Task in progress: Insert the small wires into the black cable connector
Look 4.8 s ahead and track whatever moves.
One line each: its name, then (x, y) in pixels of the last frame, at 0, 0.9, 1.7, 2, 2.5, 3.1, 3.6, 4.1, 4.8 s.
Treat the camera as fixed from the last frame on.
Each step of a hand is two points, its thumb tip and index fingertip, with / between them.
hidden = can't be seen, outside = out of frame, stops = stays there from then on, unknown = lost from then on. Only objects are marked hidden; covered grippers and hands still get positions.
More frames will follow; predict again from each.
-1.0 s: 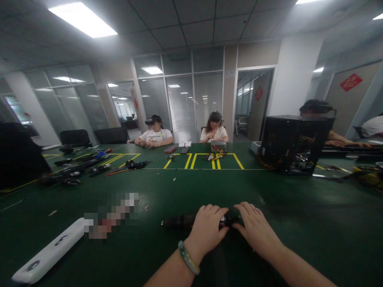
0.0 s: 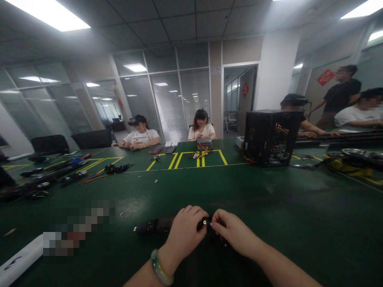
left hand: (204, 224)/(208, 220) (205, 223)/(209, 219) (204, 229)/(209, 226) (205, 232)/(209, 226) (206, 230)/(207, 225) stops
right hand: (213, 224)/(213, 227) (218, 224)/(216, 225) (222, 227)/(219, 228) (220, 233)/(218, 234) (219, 237)/(218, 238) (222, 237)/(219, 236) (216, 227)/(217, 228) stops

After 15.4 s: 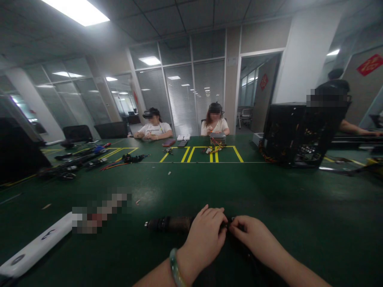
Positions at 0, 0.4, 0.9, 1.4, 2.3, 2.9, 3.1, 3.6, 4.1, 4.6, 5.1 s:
left hand: (224, 229)/(228, 224) (222, 228)/(229, 228) (223, 228)/(227, 225) (225, 229)/(226, 227) (217, 233)/(230, 227) (217, 232)/(230, 224) (218, 232)/(231, 225) (224, 227)/(227, 224) stops

